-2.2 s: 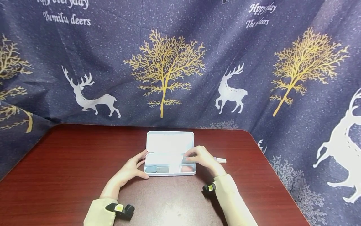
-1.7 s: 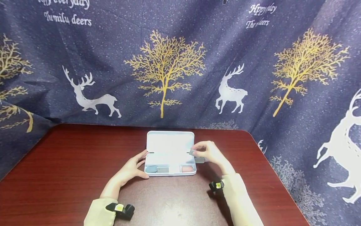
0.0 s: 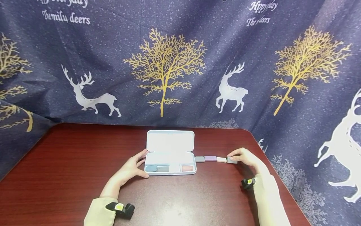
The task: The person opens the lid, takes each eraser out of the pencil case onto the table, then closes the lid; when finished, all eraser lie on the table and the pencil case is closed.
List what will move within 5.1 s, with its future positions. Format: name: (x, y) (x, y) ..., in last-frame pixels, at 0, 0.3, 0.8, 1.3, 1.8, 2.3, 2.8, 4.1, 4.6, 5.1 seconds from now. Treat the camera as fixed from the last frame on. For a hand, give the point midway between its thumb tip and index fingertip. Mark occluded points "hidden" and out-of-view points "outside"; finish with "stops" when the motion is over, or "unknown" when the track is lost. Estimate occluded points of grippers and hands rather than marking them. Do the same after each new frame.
right hand: (229, 159) (228, 158) (228, 159) (227, 156) (214, 148) (183, 155) (157, 167) (150, 175) (150, 175) (152, 171)

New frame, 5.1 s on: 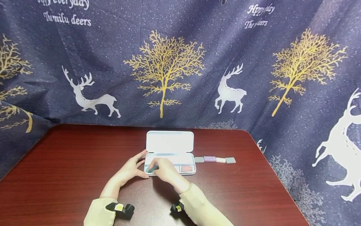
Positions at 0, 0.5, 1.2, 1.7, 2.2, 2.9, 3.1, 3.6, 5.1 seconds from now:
blue eraser: (152, 169) (151, 169) (152, 169) (151, 169) (151, 169) (150, 170) (150, 170) (149, 169) (196, 161)
right hand: (152, 172) (153, 171) (150, 172) (149, 171) (148, 172) (149, 171) (149, 170) (148, 170) (195, 160)

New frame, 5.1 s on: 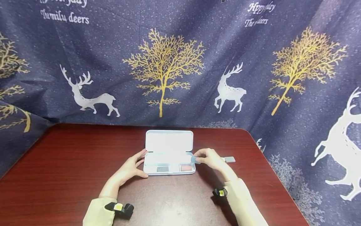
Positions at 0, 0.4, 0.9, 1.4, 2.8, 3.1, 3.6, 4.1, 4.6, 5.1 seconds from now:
blue eraser: (195, 160) (200, 161) (201, 167) stops
right hand: (194, 159) (200, 161) (200, 166) (199, 166) (200, 164) (200, 163) (199, 161) (189, 161) (173, 162) (164, 168)

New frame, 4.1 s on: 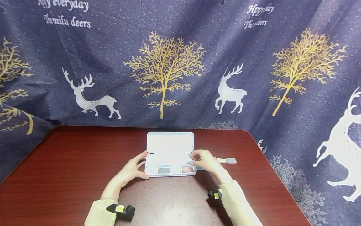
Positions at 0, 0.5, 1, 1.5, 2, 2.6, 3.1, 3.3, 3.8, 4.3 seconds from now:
right hand: (190, 162) (174, 164) (165, 169) (163, 173) stops

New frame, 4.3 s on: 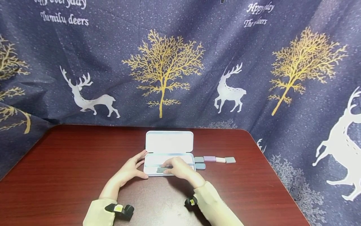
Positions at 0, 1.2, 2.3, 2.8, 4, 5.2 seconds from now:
gray-green eraser: (161, 169) (162, 168) (200, 160) (210, 163) stops
right hand: (162, 171) (162, 168) (200, 160) (211, 164) stops

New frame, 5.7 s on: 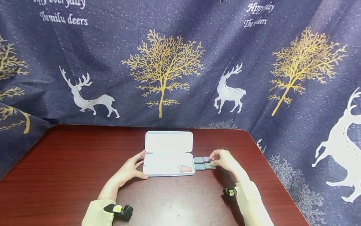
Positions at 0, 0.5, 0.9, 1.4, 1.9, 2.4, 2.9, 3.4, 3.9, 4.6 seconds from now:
right hand: (210, 162) (200, 161) (191, 166) (187, 171) (186, 172) (185, 172) (185, 171) (185, 170) (186, 171) (182, 170)

